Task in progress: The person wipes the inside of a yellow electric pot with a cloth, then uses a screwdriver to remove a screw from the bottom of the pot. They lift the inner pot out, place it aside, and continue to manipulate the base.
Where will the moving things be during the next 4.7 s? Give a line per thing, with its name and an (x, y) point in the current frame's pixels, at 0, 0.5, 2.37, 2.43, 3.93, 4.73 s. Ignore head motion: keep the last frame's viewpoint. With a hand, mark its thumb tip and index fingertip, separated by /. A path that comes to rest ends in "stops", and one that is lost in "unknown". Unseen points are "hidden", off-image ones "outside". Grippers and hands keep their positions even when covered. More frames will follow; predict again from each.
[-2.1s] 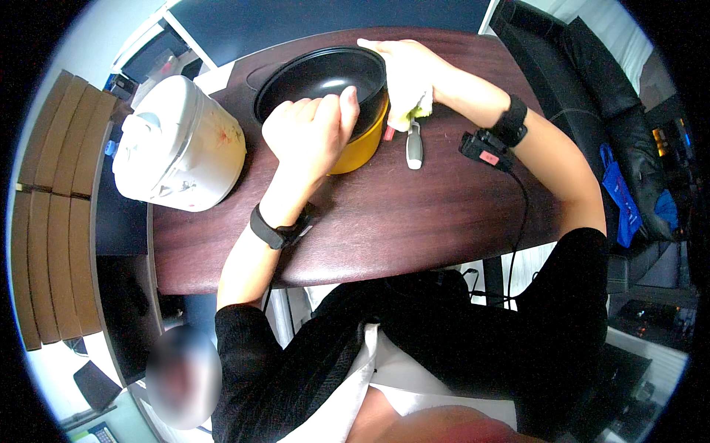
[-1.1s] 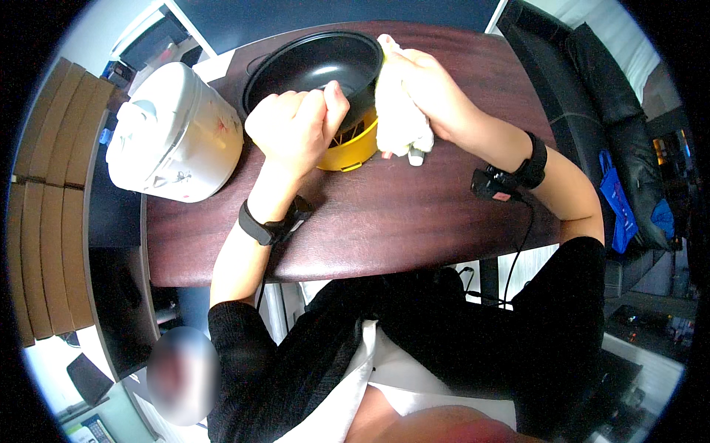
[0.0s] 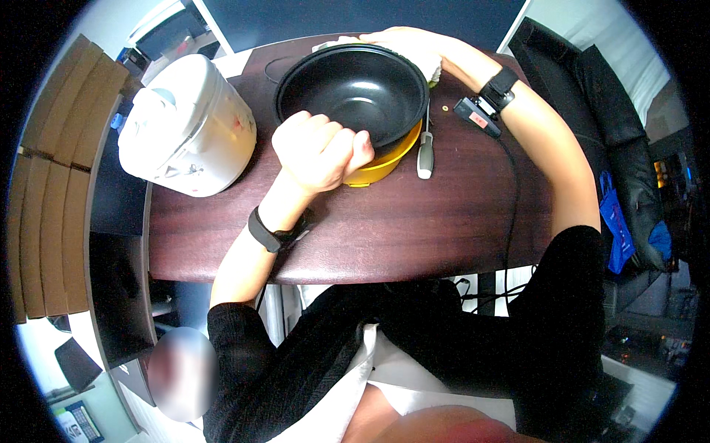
yellow electric pot base: (377, 164) (377, 164) (377, 164) (377, 164) (377, 164) (317, 93)
black inner pot: (352, 95) (345, 94) (342, 99) (344, 99) (351, 109) (252, 69)
white and green cloth: (415, 58) (434, 105) (435, 115) (437, 123) (515, 145) (496, 153)
left hand: (360, 127)/(335, 155) (363, 119)/(337, 147) (360, 126)/(335, 151) (358, 125)/(334, 150) (378, 169)/(341, 164) (262, 72)/(273, 77)
right hand: (360, 42)/(354, 58) (406, 51)/(393, 75) (403, 61)/(391, 70) (411, 74)/(400, 81) (520, 129)/(516, 120) (459, 118)/(461, 107)

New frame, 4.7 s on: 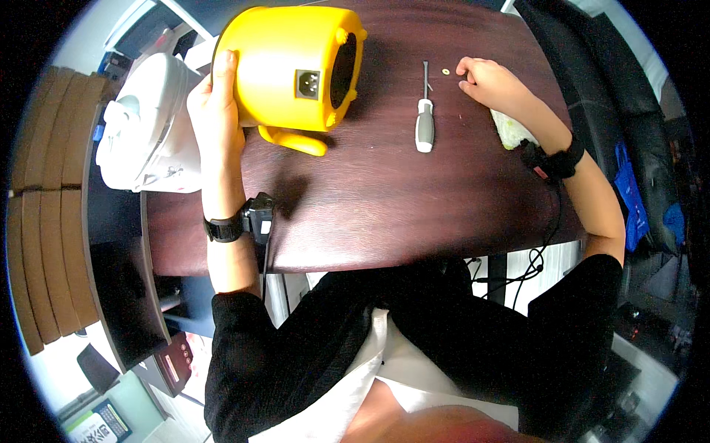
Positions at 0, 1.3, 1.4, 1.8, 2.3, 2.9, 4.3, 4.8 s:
yellow electric pot base: (288, 71) (312, 78) stops
small round washer: (446, 72) hidden hidden hidden hidden hidden (324, 66) (322, 57)
left hand: (226, 59)/(242, 60) (229, 76)/(254, 66) (229, 77)/(254, 66) (232, 74)/(258, 65) (235, 73)/(260, 65) stops
right hand: (463, 82)/(464, 71) (412, 68)/(422, 75) (377, 69)/(382, 78) (333, 70)/(347, 70) (333, 67)/(350, 62) (339, 69)/(354, 66) (342, 71)/(351, 69) (345, 68)/(351, 59)

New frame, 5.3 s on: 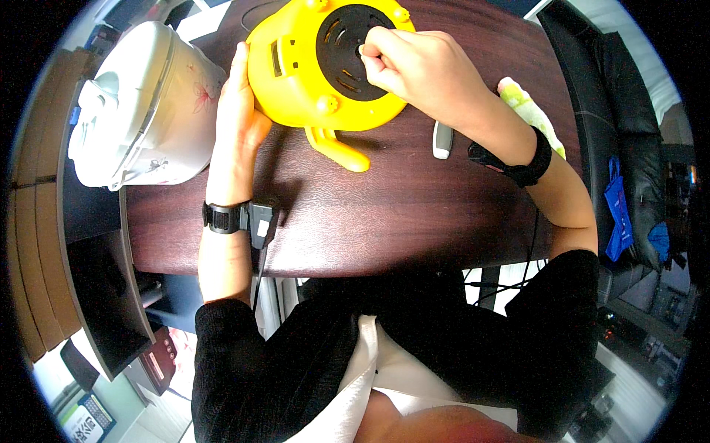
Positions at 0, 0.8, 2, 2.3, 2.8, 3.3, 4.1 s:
yellow electric pot base: (324, 66) (328, 68) (328, 60) (328, 60) (331, 59) (333, 59) (338, 62)
grey and white screwdriver: (442, 138) (442, 138) (448, 121) (445, 133) (445, 150) stops
small round washer: (361, 50) (361, 52) (342, 52) (341, 49) (346, 50) (354, 53) (356, 60)
metal screw: (454, 87) (454, 87) (454, 87) (454, 87) hidden hidden (458, 46)
left hand: (240, 50)/(267, 41) (241, 49)/(268, 40) (239, 53)/(271, 44) (238, 53)/(270, 44) (240, 52)/(272, 44) (243, 51)/(274, 42) (221, 59)/(266, 41)
right hand: (365, 68)/(378, 57) (379, 74)/(370, 53) (427, 120)/(458, 129) (429, 140)/(451, 141) (424, 95)/(442, 97) (441, 95)/(460, 106) (477, 38)/(486, 77)

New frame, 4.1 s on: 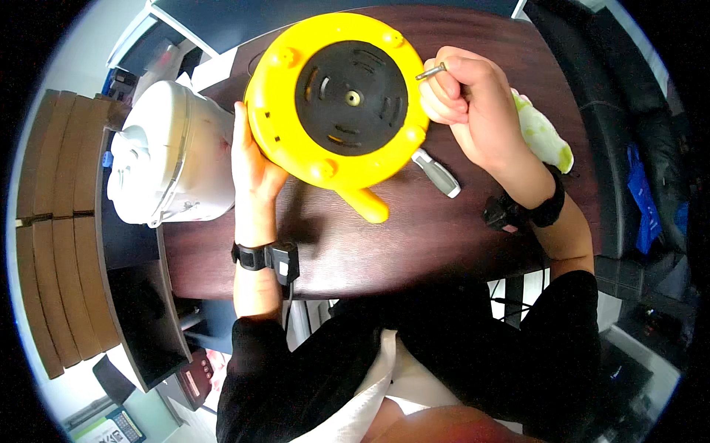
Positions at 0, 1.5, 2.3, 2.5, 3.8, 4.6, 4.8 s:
yellow electric pot base: (337, 102) (309, 130) (330, 134) (330, 145) (341, 136) (334, 132) (333, 132)
small round washer: (353, 97) (318, 117) (343, 120) (341, 135) (357, 124) (357, 120) (357, 118)
metal screw: (430, 72) (371, 93) (374, 83) (358, 103) (360, 126) (351, 118) (350, 118)
left hand: (235, 111)/(271, 92) (209, 147)/(256, 115) (234, 141)/(277, 111) (241, 145)/(283, 117) (272, 133)/(300, 112) (268, 136)/(295, 111) (270, 138)/(292, 113)
right hand: (443, 61)/(459, 97) (381, 96)/(396, 111) (387, 88)/(398, 105) (371, 114)/(386, 119) (377, 129)/(389, 123) (346, 119)/(367, 110) (348, 115)/(361, 108)

